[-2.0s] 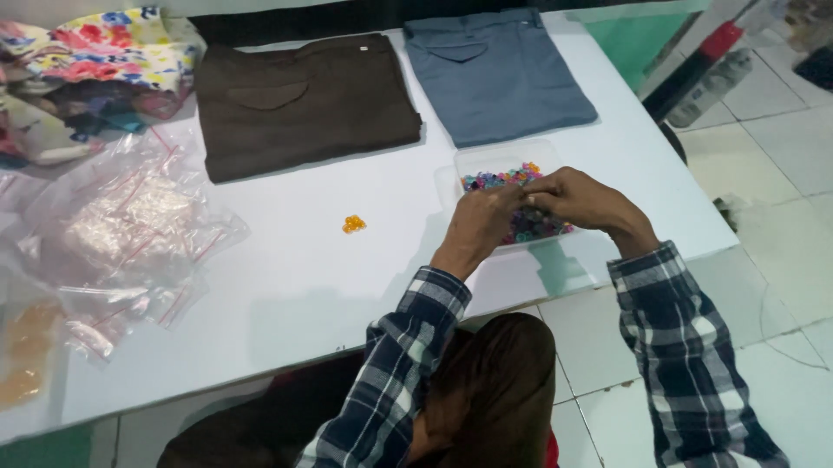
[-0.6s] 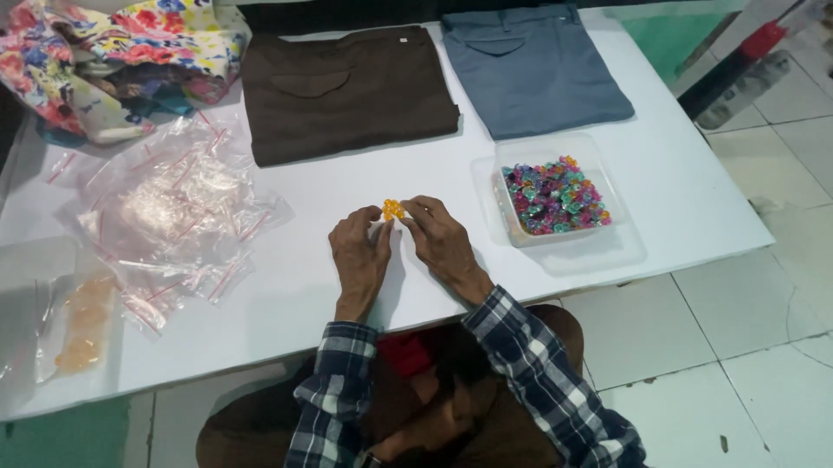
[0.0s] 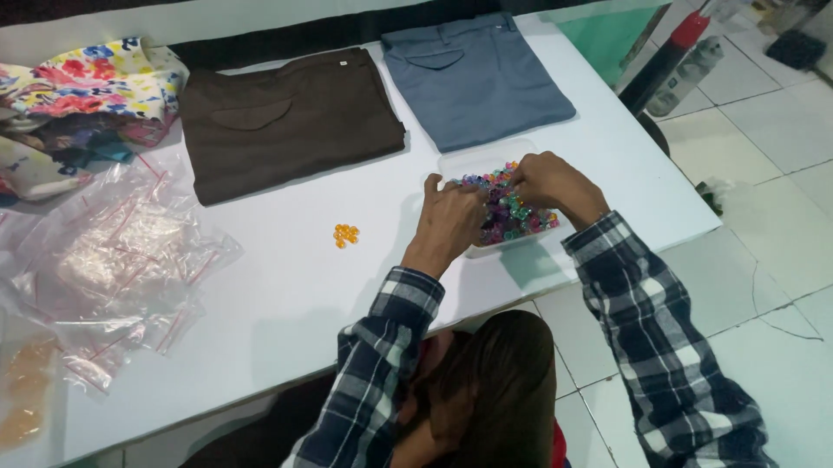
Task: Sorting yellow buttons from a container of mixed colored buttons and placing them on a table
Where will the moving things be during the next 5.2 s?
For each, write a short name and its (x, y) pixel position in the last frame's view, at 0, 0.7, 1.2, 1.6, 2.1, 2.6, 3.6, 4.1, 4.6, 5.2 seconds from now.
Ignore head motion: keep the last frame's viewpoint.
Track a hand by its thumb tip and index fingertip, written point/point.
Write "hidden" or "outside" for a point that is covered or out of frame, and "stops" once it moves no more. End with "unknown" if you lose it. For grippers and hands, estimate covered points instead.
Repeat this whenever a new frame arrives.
left hand: (475, 210)/(486, 203) (468, 213)/(479, 205) (475, 215)/(484, 204) (475, 214)/(484, 202) (474, 215)/(484, 202) (473, 214)/(483, 205) (473, 214)/(481, 205) (480, 205)/(483, 175) (462, 207)/(464, 196) (339, 261)/(337, 254)
right hand: (517, 194)/(511, 196) (526, 187)/(515, 179) (526, 193)/(510, 191) (504, 180)/(498, 178) (510, 204)/(501, 201) (504, 204)/(498, 200) (488, 181)/(481, 175) (488, 188)/(477, 182) (466, 206)/(461, 193) (348, 254)/(350, 241)

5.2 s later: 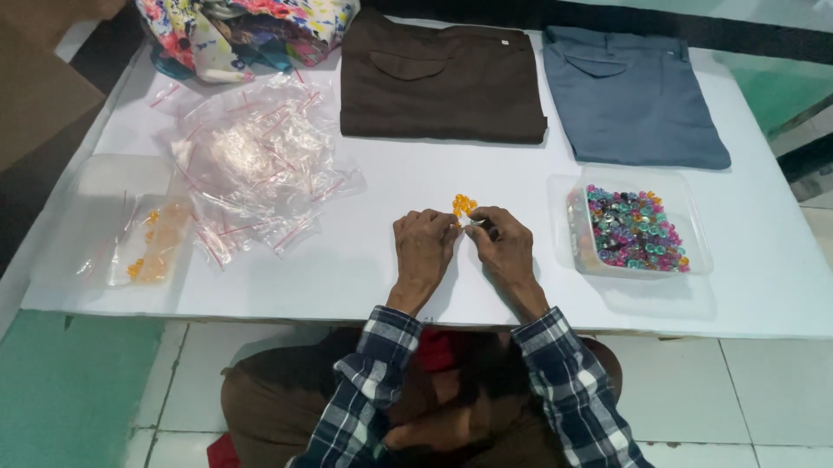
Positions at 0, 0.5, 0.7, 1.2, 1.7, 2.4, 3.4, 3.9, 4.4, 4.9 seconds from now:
left hand: (455, 230)/(455, 223) (456, 230)/(456, 221) (458, 230)/(458, 222) (484, 216)/(480, 205) (615, 247)/(628, 242) (607, 238)/(613, 238) (605, 222)/(632, 215) (610, 216)/(625, 218) (630, 210)/(634, 216) (636, 210)/(639, 207)
right hand: (467, 227)/(474, 215) (468, 228)/(474, 212) (469, 229)/(471, 215) (525, 225)/(520, 212) (681, 239)/(667, 231) (654, 211)/(645, 207) (643, 230)/(636, 222) (668, 215)/(653, 212) (672, 202)/(658, 197) (667, 203)/(655, 198)

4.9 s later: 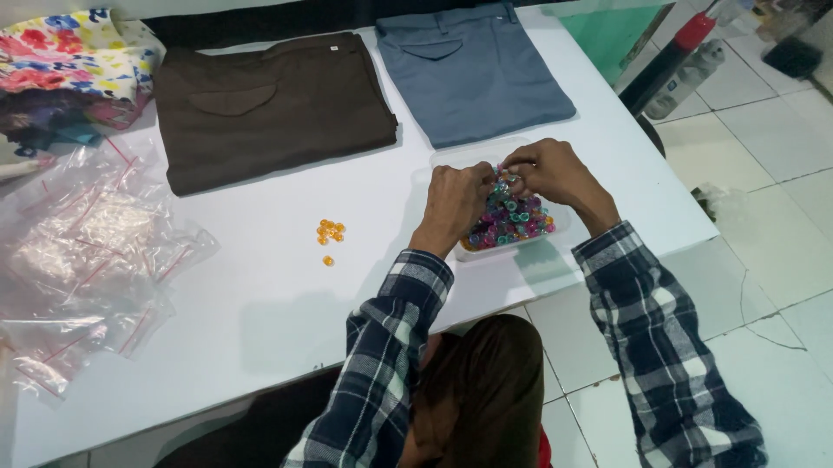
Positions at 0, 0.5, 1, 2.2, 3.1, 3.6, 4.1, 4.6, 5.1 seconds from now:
left hand: (487, 185)/(489, 182) (481, 188)/(484, 177) (486, 180)/(494, 176) (471, 182)/(481, 173) (471, 181)/(477, 176) (476, 182)/(481, 176) (483, 182)/(484, 176) (402, 230)/(403, 226) (323, 258)/(321, 249)
right hand: (511, 170)/(502, 168) (510, 184)/(500, 184) (511, 171)/(503, 175) (503, 188)/(496, 192) (514, 171)/(505, 170) (507, 169)/(499, 166) (496, 184)/(488, 171) (417, 224)/(412, 212) (333, 250)/(325, 243)

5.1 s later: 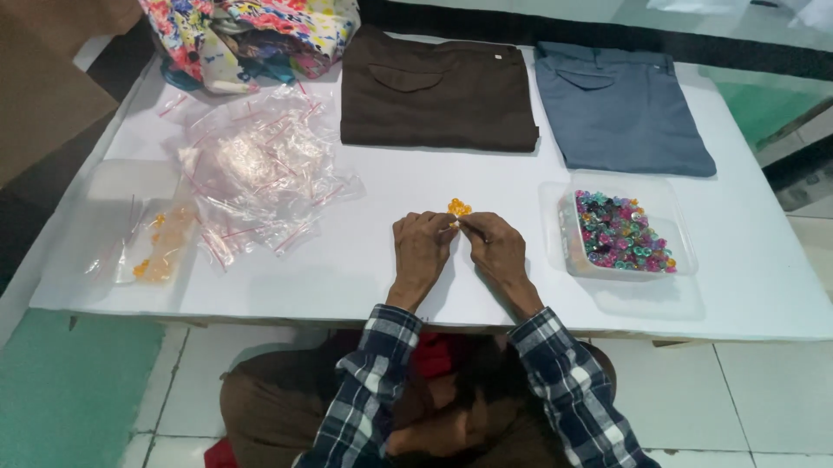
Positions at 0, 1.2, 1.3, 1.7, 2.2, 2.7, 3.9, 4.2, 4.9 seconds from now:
small clear zip bag: hidden hidden hidden hidden hidden hidden (451, 259) (456, 254) (416, 254)
left hand: (453, 231)/(455, 223) (449, 228)/(443, 204) (448, 228)/(443, 203) (451, 225)/(444, 201) (439, 225)/(434, 200) (281, 251)/(267, 223) (434, 257)/(436, 245) (436, 237)/(411, 220) (410, 258)/(412, 245)
right hand: (466, 227)/(461, 218) (459, 227)/(470, 200) (458, 227)/(469, 201) (458, 223)/(467, 199) (453, 226)/(466, 199) (322, 251)/(305, 225) (470, 260)/(466, 252) (472, 256)/(476, 256) (425, 259)/(421, 252)

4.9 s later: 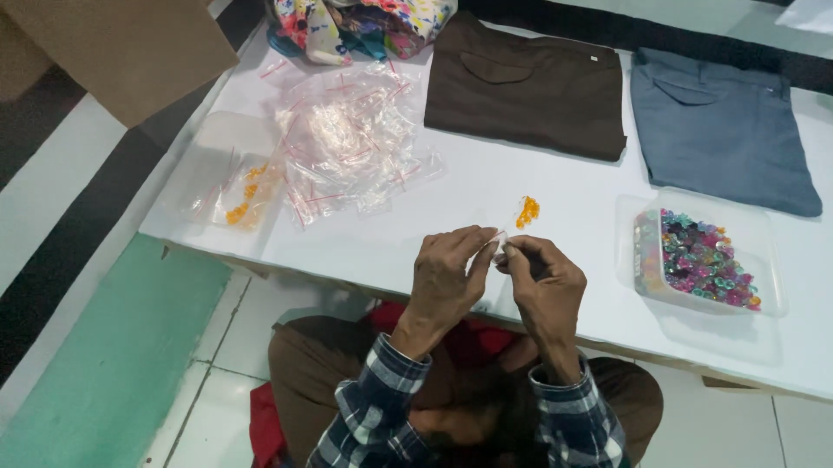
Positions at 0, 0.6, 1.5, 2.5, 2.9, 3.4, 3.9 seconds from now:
small clear zip bag: (501, 242) (501, 241) (493, 247) (484, 236) (469, 229) (484, 229) (486, 225)
left hand: (496, 244)/(499, 232) (490, 245)/(497, 233) (480, 259)/(496, 247) (455, 246)/(475, 232) (461, 221)/(465, 217) (477, 223)/(483, 214) (481, 216)/(473, 212)
right hand: (508, 248)/(506, 241) (503, 255)/(508, 253) (500, 259)/(491, 249) (500, 257)/(500, 235) (553, 229)/(552, 212) (539, 219)/(542, 207) (555, 214)/(554, 209)

